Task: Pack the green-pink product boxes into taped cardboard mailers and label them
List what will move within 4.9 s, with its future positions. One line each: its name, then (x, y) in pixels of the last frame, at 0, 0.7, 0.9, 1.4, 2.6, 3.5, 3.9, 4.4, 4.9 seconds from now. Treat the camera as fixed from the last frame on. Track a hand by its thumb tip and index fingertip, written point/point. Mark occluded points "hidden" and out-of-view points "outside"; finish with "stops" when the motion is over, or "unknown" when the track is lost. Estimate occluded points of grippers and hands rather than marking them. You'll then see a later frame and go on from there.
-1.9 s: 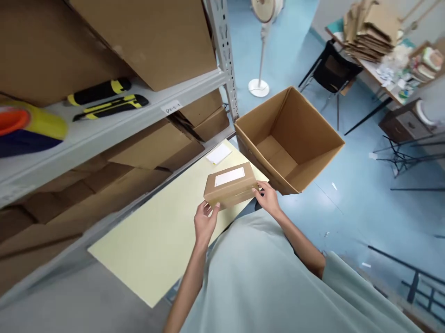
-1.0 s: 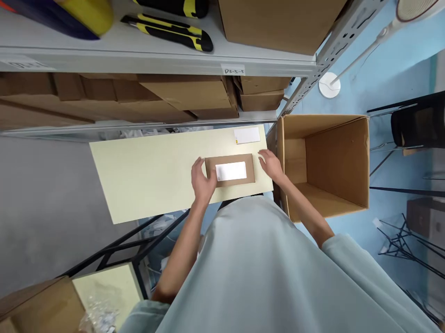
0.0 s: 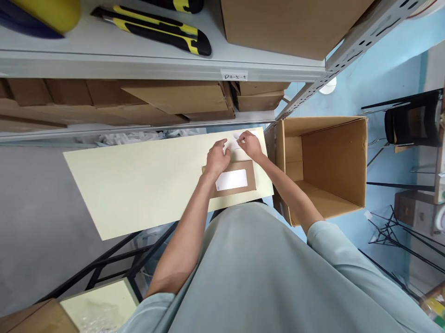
white shipping label with yellow mark: (244, 140) (263, 138) (264, 141) (273, 154) (240, 182) (219, 201) (220, 197) (225, 188) (210, 187)
translucent label backing paper: hidden hidden hidden hidden hidden hidden (213, 207) (116, 183) outside
left hand: (228, 149)/(227, 140) (252, 151)/(257, 135) (253, 151)/(256, 136) (271, 154)/(273, 155) (229, 228)/(230, 217) (228, 221)/(227, 219) (218, 217)/(217, 215) (97, 207)/(103, 206) (9, 177)/(2, 176)
right hand: (240, 140)/(239, 142) (271, 137)/(270, 143) (275, 142)/(273, 147) (274, 163)/(272, 164) (239, 185)/(258, 192) (219, 226)/(227, 217) (227, 208)/(233, 209) (232, 203)/(239, 204) (205, 207)/(218, 206)

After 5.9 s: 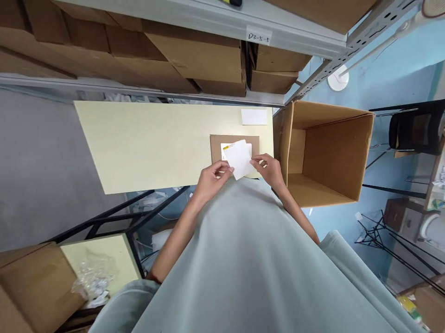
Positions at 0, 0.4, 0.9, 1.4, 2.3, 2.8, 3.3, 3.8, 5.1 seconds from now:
small brown cardboard mailer: (234, 152) (234, 152) (234, 152) (234, 152) (234, 152) (234, 152) (234, 152) (234, 152) (309, 156)
white shipping label with yellow mark: (238, 159) (240, 165) (236, 153) (235, 151) (237, 151) (239, 151) (239, 152) (240, 153) (311, 156)
left hand: (236, 169)/(231, 170) (239, 173)/(235, 174) (241, 159)/(241, 165) (242, 157)/(241, 163) (241, 160)/(243, 164) (233, 158)/(229, 141) (233, 158)/(234, 143) (230, 159)/(229, 143) (302, 154)/(301, 143)
right hand: (249, 160)/(250, 162) (251, 167)/(251, 171) (239, 145)/(241, 147) (237, 141)/(239, 145) (243, 140)/(245, 138) (245, 156)/(249, 142) (246, 158)/(246, 145) (250, 156)/(252, 143) (307, 169)/(306, 169)

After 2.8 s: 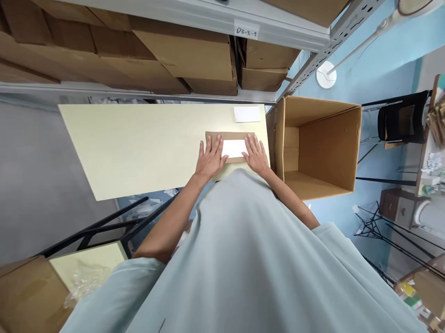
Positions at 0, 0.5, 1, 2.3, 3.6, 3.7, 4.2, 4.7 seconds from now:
small brown cardboard mailer: (232, 147) (232, 147) (232, 147) (304, 150) (273, 137) stops
white shipping label with yellow mark: (234, 148) (234, 149) (235, 150) (305, 151) (275, 137) hidden hidden hidden
left hand: (228, 155)/(224, 139) (229, 155)/(228, 140) (225, 156)/(224, 141) (296, 149)/(295, 138) (269, 133)/(270, 128) (268, 135)/(269, 130) (273, 146)/(273, 146) (290, 148)/(293, 148)
right hand: (241, 152)/(243, 138) (241, 154)/(240, 142) (246, 152)/(246, 140) (302, 163)/(302, 164) (268, 142)/(272, 144) (267, 142)/(270, 144) (268, 146)/(269, 147) (296, 148)/(293, 147)

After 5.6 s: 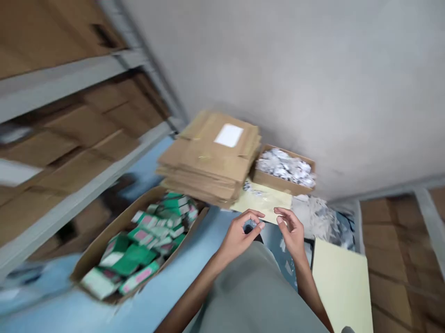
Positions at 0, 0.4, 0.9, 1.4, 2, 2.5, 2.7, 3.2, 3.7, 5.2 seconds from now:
green-pink product box: hidden (150, 219) (150, 219) (150, 219) (150, 219) (151, 223) (157, 225) (155, 251) (175, 279) outside
left hand: (263, 222)/(258, 228) (142, 293)/(153, 300) outside outside (129, 242)/(133, 243) unknown
right hand: (278, 217)/(276, 211) (199, 227)/(196, 222) (71, 296)/(89, 282) (29, 285)/(54, 273) (141, 235)/(152, 221) (155, 232)/(159, 225) (161, 236)/(164, 228) (161, 266)/(167, 250) (170, 312)/(186, 285) outside

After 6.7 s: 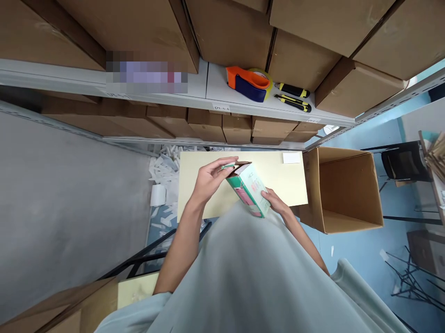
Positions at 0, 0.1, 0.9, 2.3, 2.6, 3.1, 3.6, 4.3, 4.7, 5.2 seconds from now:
green-pink product box: (249, 190) (250, 191) (252, 201) (242, 205) (240, 205) (247, 199) (251, 193) (248, 187) (247, 184) (232, 183)
left hand: (234, 167)/(237, 162) (238, 174)/(241, 167) (236, 184)/(238, 184) (230, 187)/(236, 176) (227, 187)/(231, 181) (238, 195)/(239, 181) (255, 193)/(239, 167) (257, 189)/(236, 168) (239, 201)/(236, 184) (223, 201)/(226, 189)
right hand: (260, 192)/(250, 191) (261, 192)/(251, 192) (261, 197)/(255, 204) (240, 222)/(243, 190) (239, 223)/(247, 188) (245, 216)/(253, 184) (255, 205)/(255, 181) (246, 190)/(250, 177) (256, 166)/(256, 165) (242, 162)/(243, 162)

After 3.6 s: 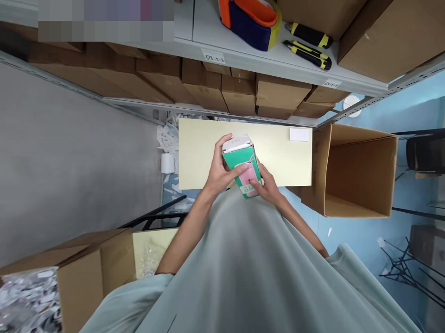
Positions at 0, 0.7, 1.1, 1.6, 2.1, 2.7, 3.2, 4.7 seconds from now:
green-pink product box: (243, 166) (242, 159) (242, 156) (225, 154) (225, 146) (229, 145) (236, 150) (225, 151)
left hand: (246, 165)/(231, 135) (253, 163)/(230, 136) (231, 173)/(231, 156) (213, 171)/(219, 160) (226, 175)/(213, 149) (224, 168)/(218, 149) (223, 172)/(222, 155) (233, 173)/(217, 160)
right hand: (248, 180)/(251, 154) (239, 163)/(245, 149) (253, 136)/(255, 136) (236, 130)/(240, 132) (219, 136)/(237, 117) (226, 135)/(242, 117) (235, 133)/(244, 122) (225, 147)/(239, 124)

